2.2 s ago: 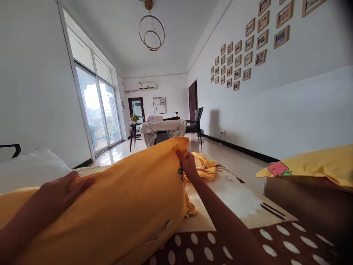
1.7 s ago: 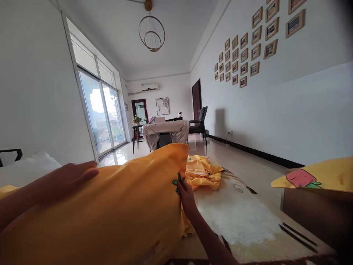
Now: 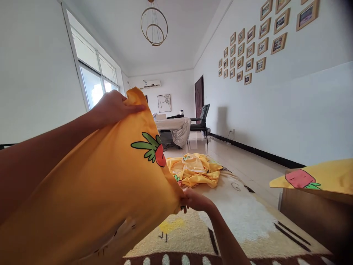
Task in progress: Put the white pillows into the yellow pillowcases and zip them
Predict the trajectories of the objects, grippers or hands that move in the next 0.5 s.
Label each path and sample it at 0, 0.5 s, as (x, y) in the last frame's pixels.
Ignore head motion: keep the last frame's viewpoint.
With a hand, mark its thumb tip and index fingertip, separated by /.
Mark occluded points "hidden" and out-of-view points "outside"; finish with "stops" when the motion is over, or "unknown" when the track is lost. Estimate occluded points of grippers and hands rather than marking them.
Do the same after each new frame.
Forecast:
left hand: (146, 109)/(116, 103) (140, 105)/(107, 99)

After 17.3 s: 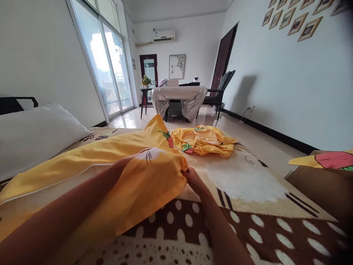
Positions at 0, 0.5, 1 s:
pillow in yellow pillowcase: (102, 177) (101, 187) (89, 126)
right hand: (178, 169)/(175, 168) (195, 184)/(194, 181) (171, 203)/(172, 206)

